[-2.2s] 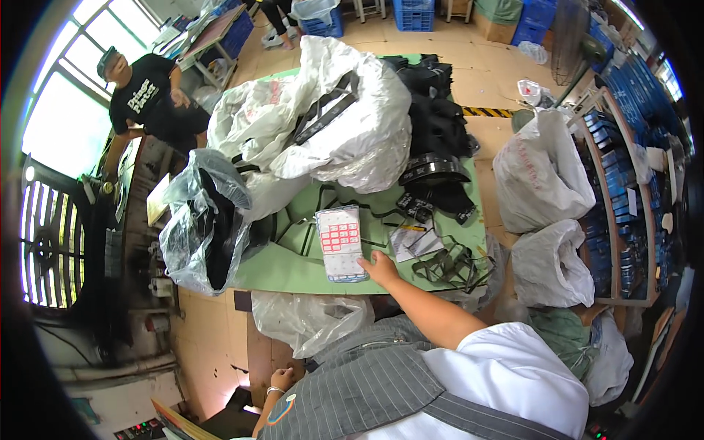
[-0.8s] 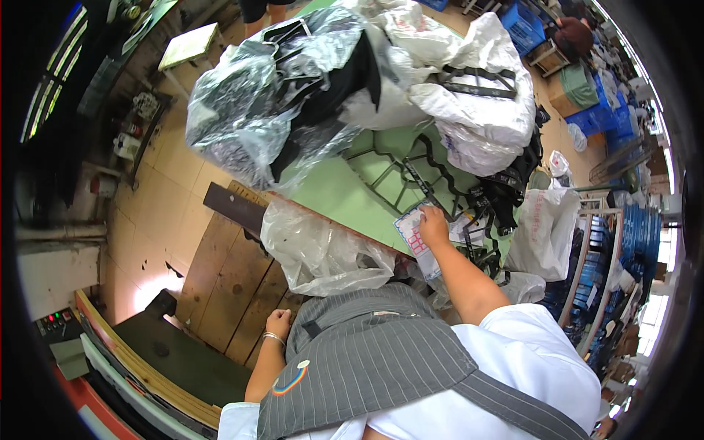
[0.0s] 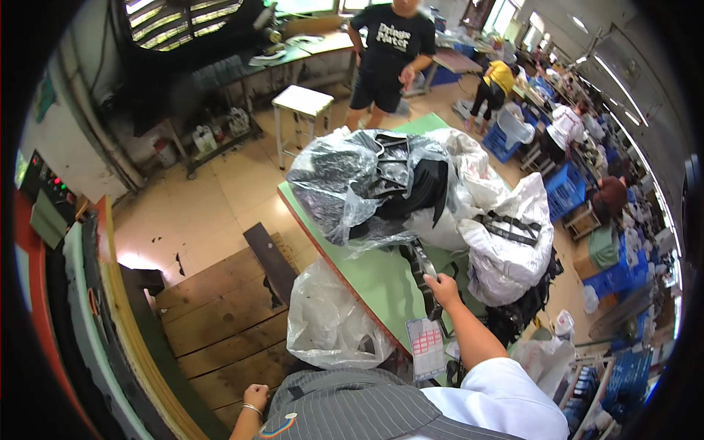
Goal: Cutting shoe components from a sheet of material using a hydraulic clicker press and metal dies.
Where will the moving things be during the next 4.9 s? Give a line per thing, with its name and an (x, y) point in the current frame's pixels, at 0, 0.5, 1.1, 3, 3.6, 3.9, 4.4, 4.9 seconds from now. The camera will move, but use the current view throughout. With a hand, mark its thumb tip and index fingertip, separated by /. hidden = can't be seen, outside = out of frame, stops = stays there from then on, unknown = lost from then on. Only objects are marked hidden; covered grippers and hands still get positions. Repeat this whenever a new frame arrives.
wavy metal cutting die: (424, 275) (413, 297) (142, 338) (165, 410) stops
large black material sheet: hidden outside outside outside outside outside (131, 435) outside
left hand: (265, 386)/(266, 390) (264, 385)/(263, 383) outside unknown
right hand: (426, 278)/(434, 284) (438, 296)/(456, 284) (184, 332)/(171, 305) (62, 290)/(72, 295) (63, 303)/(69, 298) (73, 315)/(76, 315) (74, 305)/(79, 299) (112, 358)/(99, 351)

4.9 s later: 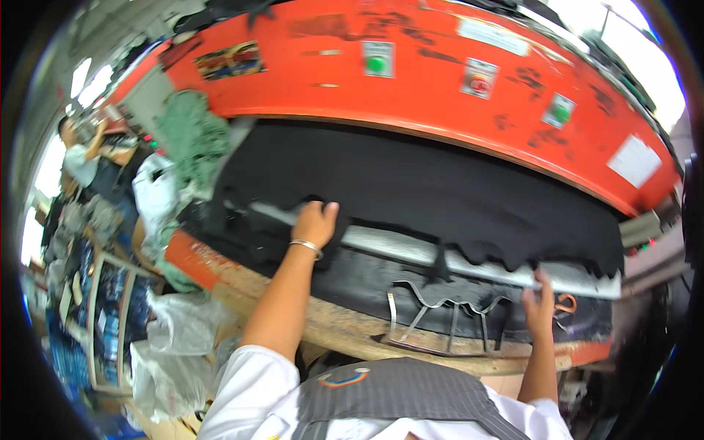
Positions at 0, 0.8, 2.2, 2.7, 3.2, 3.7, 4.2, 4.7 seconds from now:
wavy metal cutting die: (444, 321) (444, 321) (444, 321) (444, 321) (444, 321) (444, 321) (444, 321) (459, 317)
large black material sheet: (418, 198) (355, 172) stops
left hand: (333, 204)/(321, 205) (260, 190)/(262, 172) (282, 423)/(288, 418) (296, 431)/(293, 427) (299, 409)/(303, 405) (190, 312)/(194, 309) (256, 185)/(261, 168) (240, 155)/(248, 160)
right hand: (523, 295)/(538, 275) (348, 254)/(336, 217) (293, 144)/(305, 136) (296, 143)/(308, 137) (319, 132)/(328, 133) (332, 157)/(335, 158) (435, 298)/(448, 282) (466, 350)/(480, 337)

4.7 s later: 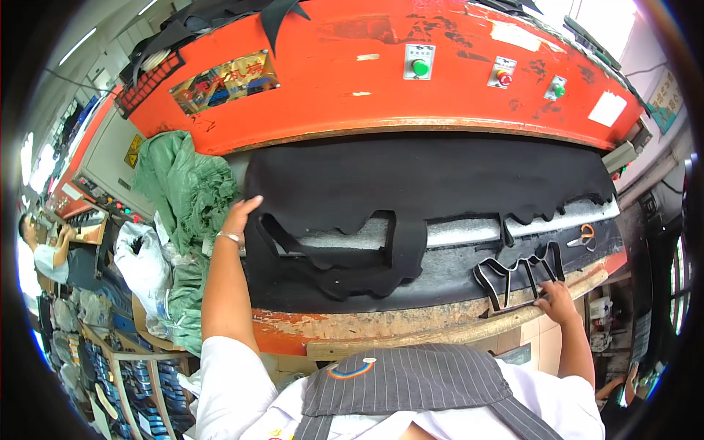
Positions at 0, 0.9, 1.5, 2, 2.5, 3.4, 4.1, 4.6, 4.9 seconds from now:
wavy metal cutting die: (519, 279) (364, 205) (328, 186) (316, 192) (315, 177) hidden hidden (310, 153) (311, 183)
left hand: (255, 196)/(262, 199) (286, 225)/(279, 208) (281, 231)/(272, 219) (282, 222)/(273, 215) (277, 208)/(269, 203) (456, 85)/(441, 95) (376, 234)/(369, 231) (367, 293)/(364, 300) (274, 208)/(270, 201)
right hand: (537, 303)/(543, 288) (399, 239)/(407, 216) (377, 211)/(383, 187) (380, 215)/(381, 204) (376, 200)/(374, 189) (580, 79)/(593, 86) (334, 215)/(325, 196) (364, 185)/(362, 177) (336, 206)/(333, 191)

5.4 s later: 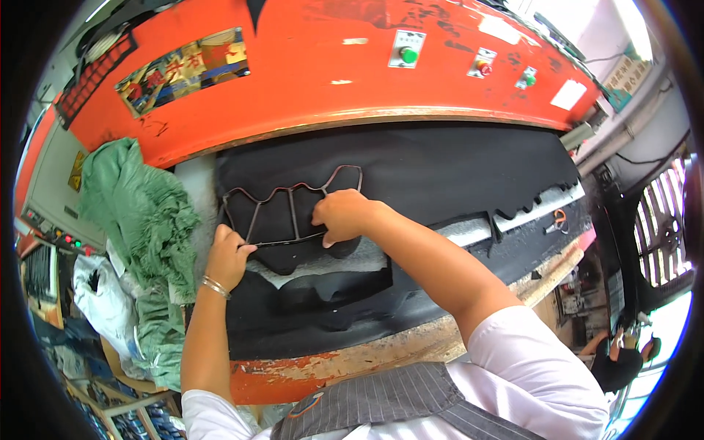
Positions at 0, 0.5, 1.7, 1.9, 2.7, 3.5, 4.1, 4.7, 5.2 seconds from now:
wavy metal cutting die: (292, 211) (282, 226) (301, 153) (299, 163) (285, 158) (287, 146) stops
left hand: (253, 248)/(239, 247) (248, 251)/(237, 248) (266, 217)/(258, 202) (240, 203)/(235, 193) (247, 188)/(240, 188) (243, 157)/(233, 152) (437, 79)/(422, 86) (368, 291)/(359, 299) (366, 330)/(360, 333)
right hand: (331, 245)/(322, 225) (273, 203)/(264, 138) (331, 179)/(341, 171) (319, 191)/(329, 185) (351, 167)/(354, 150) (411, 129)/(420, 106) (540, 73)/(541, 79) (396, 101)/(391, 87) (305, 183)/(305, 178)

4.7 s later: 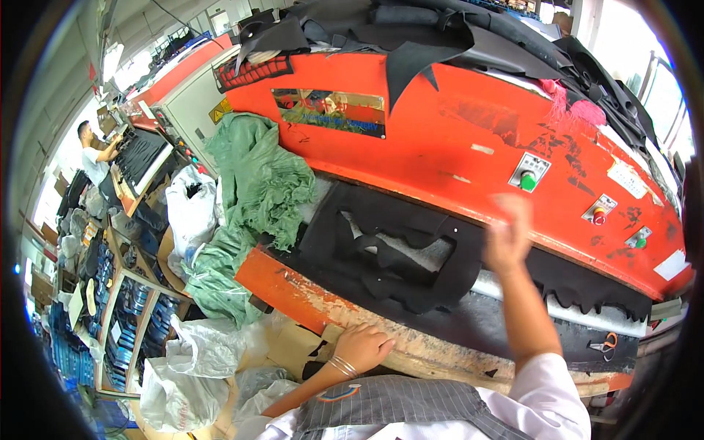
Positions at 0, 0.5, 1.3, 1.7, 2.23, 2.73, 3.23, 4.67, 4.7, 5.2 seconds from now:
wavy metal cutting die: (400, 202) (400, 202) (397, 212) (402, 214) (412, 193) (396, 186) (390, 187) (520, 274) (519, 272) (492, 253)
left hand: (391, 344)/(381, 344) (366, 368)/(362, 367) (383, 226)/(378, 225) (382, 226)/(378, 222) (379, 202)/(375, 200) (389, 211)/(386, 208) (388, 209)/(385, 206) (438, 245)/(440, 229) (431, 259)/(434, 246) (432, 268)/(429, 257)
right hand: (492, 219)/(496, 204) (397, 240)/(400, 236) (422, 239)/(425, 238) (420, 238)/(424, 235) (415, 218)/(421, 218) (401, 210)/(420, 180) (394, 218)/(408, 207) (538, 315)/(556, 299) (537, 318)/(553, 302) (519, 295)/(527, 302)

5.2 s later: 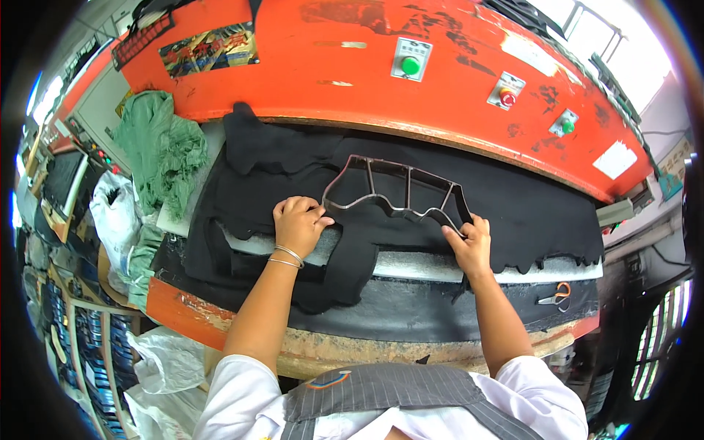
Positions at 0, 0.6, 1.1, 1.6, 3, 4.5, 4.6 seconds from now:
wavy metal cutting die: (398, 191) (404, 191) (399, 187) (453, 186) (453, 186) (444, 361) (451, 365)
large black material sheet: (401, 214) (401, 214) (401, 214) (401, 214) (401, 214) (417, 242) (415, 237)
left hand: (330, 221)/(325, 208) (335, 211)/(329, 200) (332, 201)/(328, 189) (347, 159)/(342, 153) (366, 311)/(358, 315) (379, 226)/(379, 195) (378, 232)/(370, 211)
right hand: (446, 233)/(460, 239) (453, 243)/(471, 209) (448, 235)/(468, 202) (533, 184)/(537, 178) (416, 346)/(414, 319) (473, 386)/(465, 364) (479, 333)/(475, 305)

